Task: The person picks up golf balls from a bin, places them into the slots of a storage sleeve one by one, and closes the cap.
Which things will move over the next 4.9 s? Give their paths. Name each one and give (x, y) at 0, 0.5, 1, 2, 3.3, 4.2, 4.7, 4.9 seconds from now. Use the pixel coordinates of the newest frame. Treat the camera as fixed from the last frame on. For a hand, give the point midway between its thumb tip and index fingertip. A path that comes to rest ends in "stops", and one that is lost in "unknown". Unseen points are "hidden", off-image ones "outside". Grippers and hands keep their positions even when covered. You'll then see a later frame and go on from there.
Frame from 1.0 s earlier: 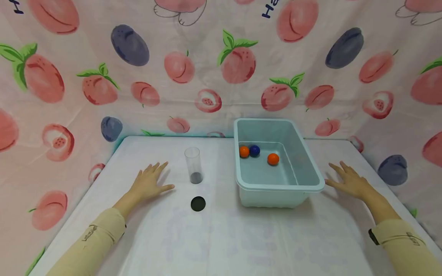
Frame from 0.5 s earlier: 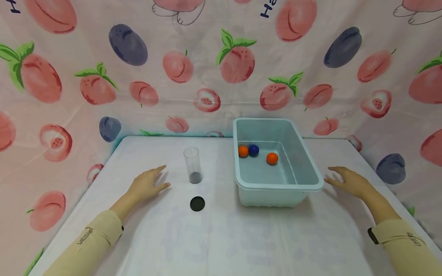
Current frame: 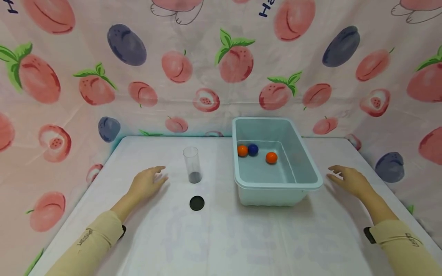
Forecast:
left hand: (168, 172) (168, 168) (176, 164) (196, 156) stops
right hand: (328, 174) (334, 165) (330, 157) (323, 146) (274, 120) (265, 128) (269, 145) (270, 150)

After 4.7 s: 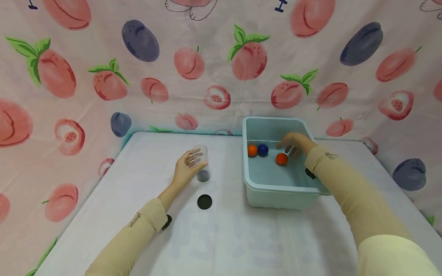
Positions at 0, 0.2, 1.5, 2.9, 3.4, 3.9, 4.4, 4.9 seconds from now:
orange golf ball: (282, 159) (282, 159) (279, 146) (267, 129) (253, 131) (226, 151) (219, 162) (216, 163)
clear plastic storage tube: (202, 163) (201, 163) (202, 164) (216, 150) (224, 151) (228, 151) (225, 153) (222, 154)
left hand: (205, 156) (204, 158) (206, 158) (226, 141) (235, 141) (239, 143) (236, 142) (232, 143)
right hand: (280, 147) (281, 152) (278, 144) (266, 125) (251, 127) (248, 126) (253, 127) (259, 128)

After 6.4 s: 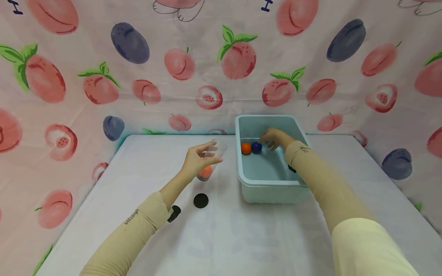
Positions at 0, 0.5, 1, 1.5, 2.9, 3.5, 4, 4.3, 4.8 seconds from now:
orange golf ball: (206, 171) (205, 171) (202, 171) (198, 172) (208, 166) (212, 164) (214, 164) (214, 164) (211, 167)
blue golf ball: (256, 147) (257, 151) (257, 150) (257, 143) (252, 129) (248, 128) (238, 134) (233, 135) (216, 156)
clear plastic storage tube: (211, 161) (211, 161) (207, 161) (202, 162) (212, 157) (217, 155) (219, 154) (220, 154) (216, 156)
left hand: (220, 150) (220, 150) (217, 151) (213, 152) (222, 145) (226, 143) (229, 144) (229, 144) (225, 144)
right hand: (262, 140) (259, 147) (256, 148) (257, 142) (252, 125) (248, 124) (238, 129) stops

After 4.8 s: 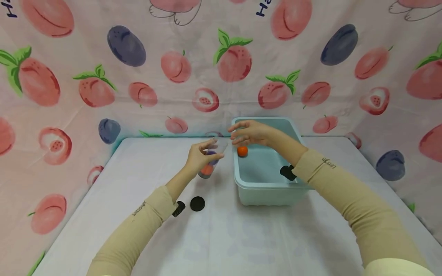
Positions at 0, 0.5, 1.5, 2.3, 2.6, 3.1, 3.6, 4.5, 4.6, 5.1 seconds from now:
orange golf ball: (207, 169) (201, 171) (194, 174) (194, 177) (194, 177) (196, 178) (197, 179) (194, 182) (193, 182) (197, 181)
blue golf ball: (212, 158) (205, 160) (198, 162) (198, 165) (198, 165) (200, 166) (202, 167) (198, 170) (198, 170) (202, 170)
orange golf ball: (242, 151) (242, 151) (242, 151) (242, 151) (242, 151) (242, 152) (243, 160) (245, 149) (246, 147) (249, 143)
clear plastic storage tube: (212, 159) (206, 160) (200, 162) (199, 165) (199, 165) (202, 166) (202, 167) (199, 170) (198, 170) (202, 170)
left hand: (221, 147) (215, 149) (209, 152) (208, 155) (208, 155) (210, 157) (211, 157) (208, 159) (207, 159) (212, 160)
right hand: (231, 133) (239, 132) (246, 137) (246, 144) (245, 145) (243, 150) (242, 157) (244, 146) (243, 144) (248, 140)

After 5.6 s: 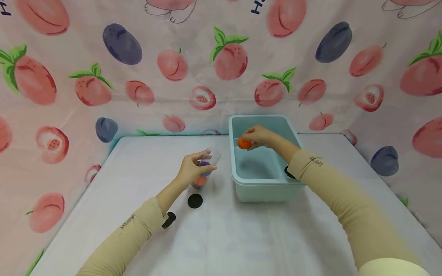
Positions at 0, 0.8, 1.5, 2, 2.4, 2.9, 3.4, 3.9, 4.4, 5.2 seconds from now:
orange golf ball: (200, 180) (197, 173) (201, 171) (201, 173) (200, 174) (196, 174) (192, 174) (182, 178) (172, 180) (172, 181)
blue golf ball: (204, 169) (202, 162) (206, 161) (206, 164) (203, 164) (197, 165) (192, 166) (181, 171) (171, 173) (170, 174)
orange golf ball: (244, 143) (234, 126) (223, 137) (212, 152) (208, 152) (200, 153) (191, 156) (179, 160) (169, 162) (167, 163)
clear plastic storage tube: (205, 168) (203, 162) (208, 161) (207, 162) (204, 163) (198, 164) (192, 164) (181, 169) (170, 171) (170, 171)
left hand: (215, 159) (213, 151) (217, 150) (217, 152) (213, 152) (205, 153) (197, 155) (185, 160) (174, 162) (173, 163)
right hand: (243, 139) (233, 121) (222, 133) (221, 136) (218, 140) (212, 156) (206, 171) (198, 192) (195, 195) (195, 202)

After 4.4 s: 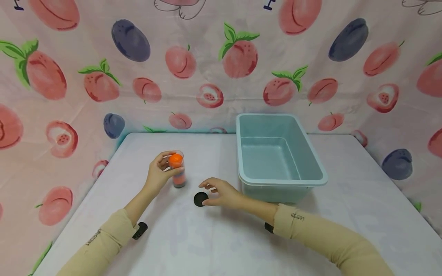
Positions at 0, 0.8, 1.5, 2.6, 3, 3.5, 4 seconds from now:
black round cap: (201, 199) (201, 199) (199, 197) (196, 182) (190, 176) (182, 162) (171, 153)
right hand: (202, 195) (201, 201) (198, 198) (193, 184) (189, 177) (180, 163) (167, 153)

